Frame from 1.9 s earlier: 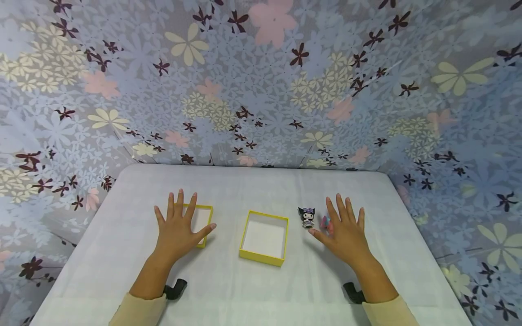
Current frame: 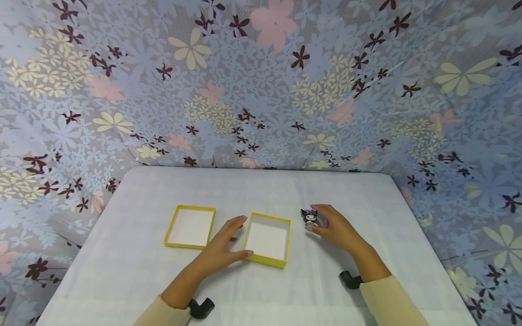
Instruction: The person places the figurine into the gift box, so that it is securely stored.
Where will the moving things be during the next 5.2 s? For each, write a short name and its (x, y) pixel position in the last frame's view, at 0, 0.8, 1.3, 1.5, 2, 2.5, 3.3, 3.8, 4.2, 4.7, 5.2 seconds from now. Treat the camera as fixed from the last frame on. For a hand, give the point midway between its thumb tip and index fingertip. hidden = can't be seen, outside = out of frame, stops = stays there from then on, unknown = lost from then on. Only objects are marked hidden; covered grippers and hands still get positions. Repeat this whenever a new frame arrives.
black and purple Kuromi figurine: (310, 218) (310, 218) (309, 216) (306, 213) (298, 215) (288, 220) (273, 226) (266, 230) (262, 232) stops
right hand: (315, 216) (316, 218) (314, 215) (311, 213) (302, 215) (292, 220) (278, 225) (272, 230) (268, 233) stops

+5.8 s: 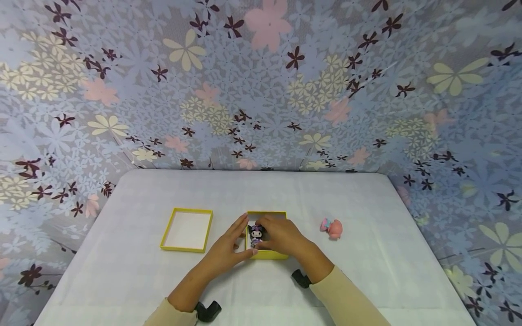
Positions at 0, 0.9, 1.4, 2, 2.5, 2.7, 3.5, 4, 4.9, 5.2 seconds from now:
right hand: (262, 235) (267, 226) (279, 220) (297, 219) (309, 220) (314, 218) (334, 221) (340, 222) (339, 226) (339, 228)

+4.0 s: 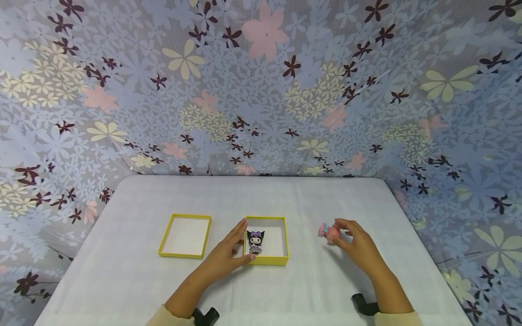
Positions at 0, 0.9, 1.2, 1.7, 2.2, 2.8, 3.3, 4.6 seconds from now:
pink My Melody figurine: (330, 233) (330, 233) (330, 233) (329, 235) (329, 233) (326, 230) (322, 230) (313, 231)
right hand: (337, 227) (337, 230) (337, 232) (337, 236) (336, 234) (331, 231) (327, 231) (314, 228)

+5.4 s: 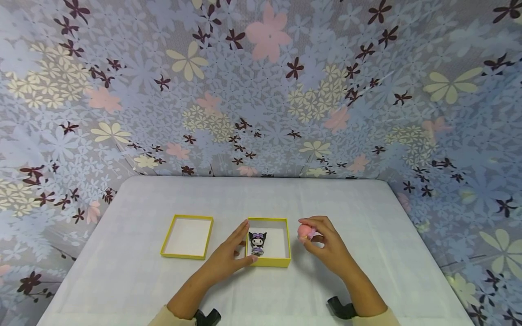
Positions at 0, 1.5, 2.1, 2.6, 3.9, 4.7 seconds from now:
pink My Melody figurine: (308, 233) (288, 231) (285, 234) (279, 237) (274, 243) (273, 244)
right hand: (306, 230) (292, 230) (288, 233) (285, 236) (280, 242) (279, 244)

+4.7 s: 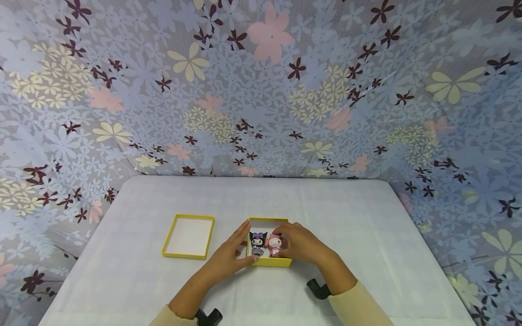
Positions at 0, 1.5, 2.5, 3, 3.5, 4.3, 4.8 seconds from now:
left hand: (262, 238) (254, 233) (232, 231) (223, 230) (220, 235) stops
right hand: (280, 244) (288, 239) stops

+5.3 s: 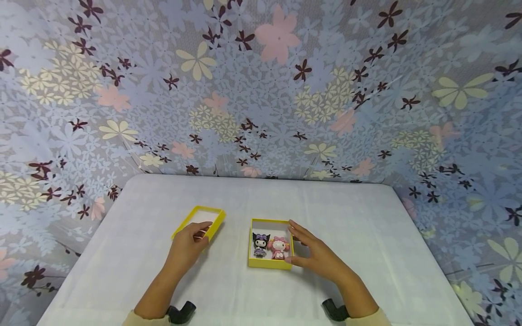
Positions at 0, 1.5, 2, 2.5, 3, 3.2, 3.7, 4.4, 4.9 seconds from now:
yellow gift box lid: (199, 225) (217, 221) (227, 223) (236, 225) (239, 225) (243, 226) (246, 228) (255, 232) (260, 234)
left hand: (217, 230) (219, 215) (222, 212) (228, 212) (228, 212) (232, 213) (241, 221) (248, 228) (253, 230)

